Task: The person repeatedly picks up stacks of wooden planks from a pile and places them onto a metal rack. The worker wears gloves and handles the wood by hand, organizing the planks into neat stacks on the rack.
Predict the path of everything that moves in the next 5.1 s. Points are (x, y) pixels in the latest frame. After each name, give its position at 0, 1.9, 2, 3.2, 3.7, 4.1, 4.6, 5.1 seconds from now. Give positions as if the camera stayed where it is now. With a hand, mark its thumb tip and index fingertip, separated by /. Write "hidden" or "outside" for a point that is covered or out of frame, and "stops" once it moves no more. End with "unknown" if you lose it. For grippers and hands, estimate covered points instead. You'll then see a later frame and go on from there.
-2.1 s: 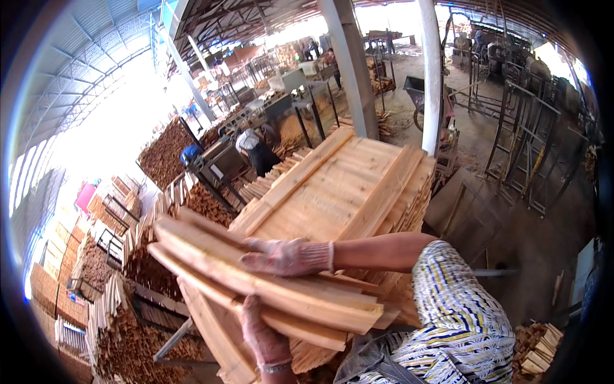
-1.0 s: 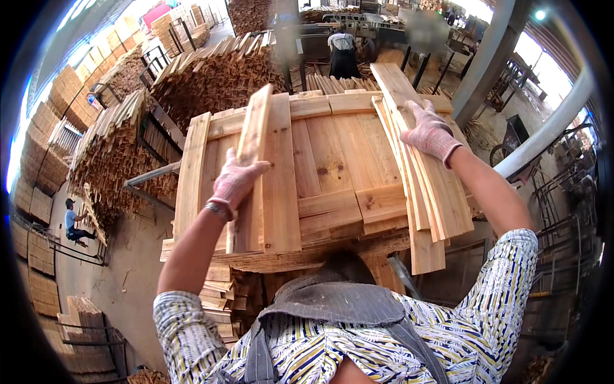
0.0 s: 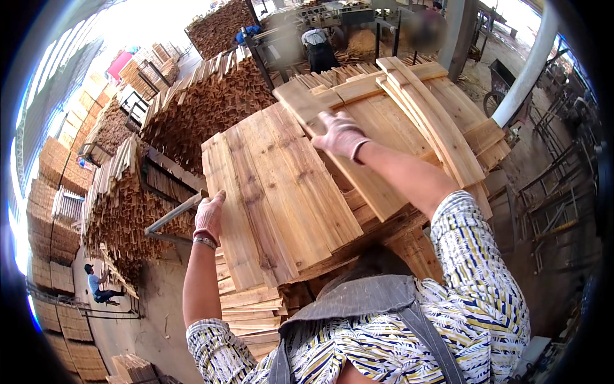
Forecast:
bundle of wooden planks: (434, 123) (417, 119) (409, 115) (424, 125) (423, 120) stops
left hand: (223, 193)/(218, 203) (218, 186)/(207, 186) (214, 195)/(203, 196) (239, 205)/(226, 214) (271, 247)/(244, 239) (315, 327)/(299, 321) (341, 338)/(341, 335) (298, 306)/(294, 310)
right hand: (315, 139)/(325, 114) (410, 132)/(417, 94) (398, 130)/(403, 92) (431, 132)/(434, 115) (412, 255)/(401, 253) (340, 320)/(343, 316) (295, 284)/(307, 282) (292, 278)/(297, 273)

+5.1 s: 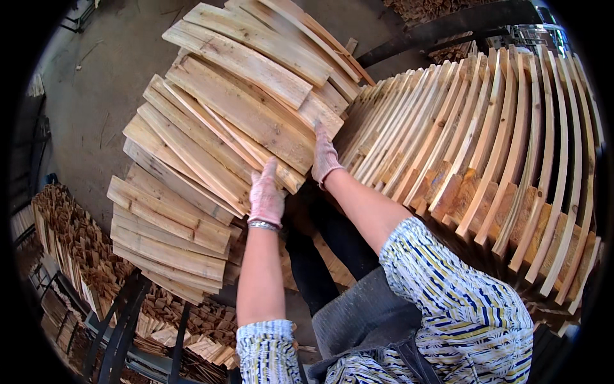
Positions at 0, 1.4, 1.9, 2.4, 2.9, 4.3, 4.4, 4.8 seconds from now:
bundle of wide wooden planks: (245, 120) (287, 242) (240, 249) (230, 261) hidden (570, 155) (570, 147) (570, 206)
thin wooden plank: hidden (269, 214) (216, 144) (311, 74) stops
left hand: (281, 173)/(260, 166) (277, 276)/(286, 265) (238, 286)/(226, 264) (290, 338)/(276, 298) unknown
right hand: (313, 131)/(314, 130) (296, 228)/(288, 218) (264, 285)/(256, 246) (310, 336)/(301, 283) unknown

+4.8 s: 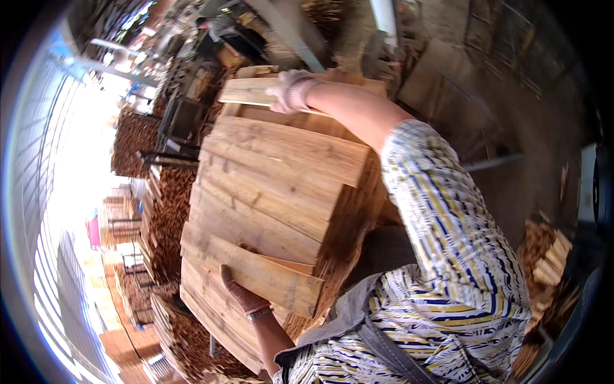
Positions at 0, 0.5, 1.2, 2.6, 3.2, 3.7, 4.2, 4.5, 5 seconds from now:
bundle of wide wooden planks: (251, 271) (255, 235) (311, 111) hidden hidden hidden hidden hidden hidden
narrow wooden plank: hidden (245, 246) (256, 234) (356, 185) (349, 205) (373, 221) (318, 358) (307, 341) (314, 335)
left hand: (224, 269)/(241, 252) (216, 236)/(231, 215) (269, 226)/(239, 226) (263, 267)/(245, 256) (259, 267)/(248, 254) (314, 324)/(293, 296) (322, 352)/(322, 340) (296, 335)/(307, 318) (294, 337)/(303, 320)
right hand: (270, 115)/(270, 99) (231, 243)/(236, 202) (316, 103)/(314, 88) (361, 148)/(379, 134) (339, 185)/(362, 163) (356, 223)/(364, 190) (334, 347)/(313, 346) (338, 342)/(311, 345) (346, 336)/(322, 345)

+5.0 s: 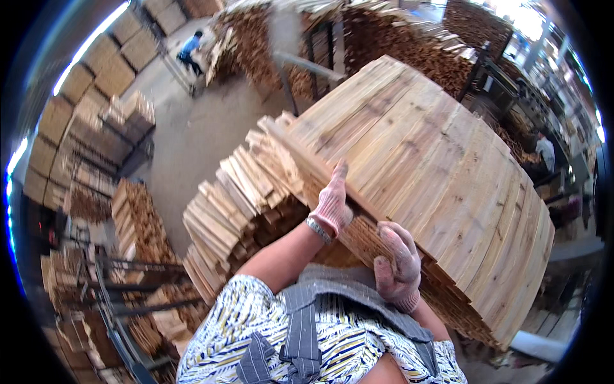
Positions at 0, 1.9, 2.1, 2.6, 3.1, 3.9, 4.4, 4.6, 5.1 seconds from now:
light wooden slat: hidden (212, 168) (199, 108) outside (417, 15) (439, 92) (426, 76) (425, 79) (434, 89)
light wooden slat: hidden (233, 169) (222, 114) (474, 33) (519, 129) (482, 235) (505, 161) (508, 167) hidden
left hand: (338, 157)/(345, 168) (212, 183)/(233, 186) (216, 137)/(236, 135) (439, 63)/(438, 18) (455, 2)/(462, 5) (438, 117)/(452, 96) (422, 99)/(434, 78) (428, 112)/(437, 88) (428, 149)/(425, 117)
right hand: (378, 255)/(386, 229) (257, 218)/(264, 196) (246, 205)/(258, 163) (400, 122)/(455, 91) (514, 196)/(535, 172) (480, 280)/(495, 250) (519, 193)/(517, 164) (519, 195)/(517, 165) (489, 116)/(532, 54)

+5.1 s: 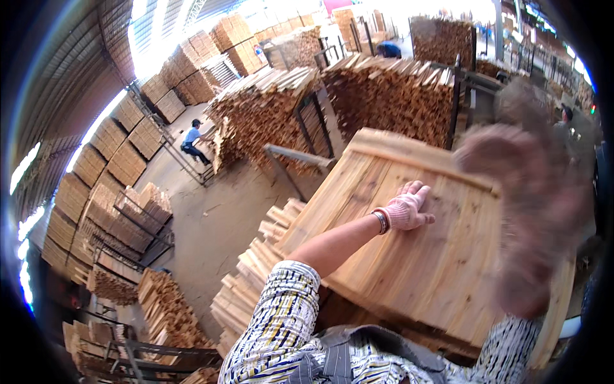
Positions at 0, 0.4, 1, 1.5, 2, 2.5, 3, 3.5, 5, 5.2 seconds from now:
wooden plank with dark knot: hidden hidden hidden hidden (268, 271) (285, 261) (269, 310) (268, 321) (236, 283) (230, 243)
short wooden plank: hidden hidden hidden hidden hidden hidden (284, 263) (271, 264) (245, 280) (239, 250)
left hand: (430, 221)/(422, 187) (353, 275)/(360, 246) (281, 319)/(286, 306) (292, 334)/(294, 333) (340, 372)/(326, 367) (345, 369)/(334, 368) (283, 321)/(287, 324) (288, 341)/(292, 343) (240, 296)/(253, 300) (233, 261)/(251, 261)
right hand: (458, 224)/(499, 117) (243, 141)/(247, 71) (232, 138)/(231, 101) (211, 238)/(214, 212) (297, 313)/(295, 295) (315, 290)/(316, 280) (296, 325)/(302, 318) (299, 288)/(305, 287) (278, 334)/(275, 312) (255, 305)/(263, 269)

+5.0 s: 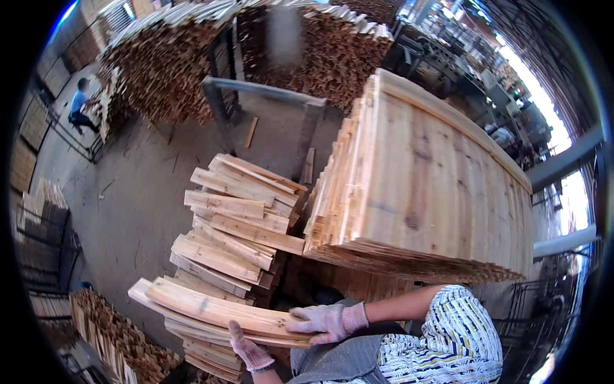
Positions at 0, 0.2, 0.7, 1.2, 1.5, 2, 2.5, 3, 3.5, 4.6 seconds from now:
wooden plank with dark knot: (221, 317) (208, 276) (535, 72) (467, 238) (444, 248) (439, 224) (438, 246) (418, 239) (418, 239) hidden
short wooden plank: (230, 307) (223, 278) (484, 39) (497, 183) (487, 216) (498, 203) (498, 234) (502, 251) hidden hidden
long wooden plank: hidden hidden hidden hidden hidden hidden hidden (222, 272) (222, 272) (234, 253)
left hand: (230, 327)/(236, 318) (230, 302)/(235, 280) (528, 176)/(448, 83) (412, 269)/(439, 215) (414, 268)/(430, 222) (396, 250)/(408, 201) (411, 258)/(419, 211) (458, 260)/(463, 227) (303, 326)/(297, 320) (245, 289)/(245, 294)
right hand: (312, 347)/(287, 324) (284, 338)/(265, 285) (509, 221)/(530, 131) (495, 229)/(501, 200) (487, 241)/(489, 212) (498, 236)/(498, 204) (514, 243)/(510, 222) (481, 293)/(468, 283) (328, 308)/(326, 288) (267, 281)/(270, 265)

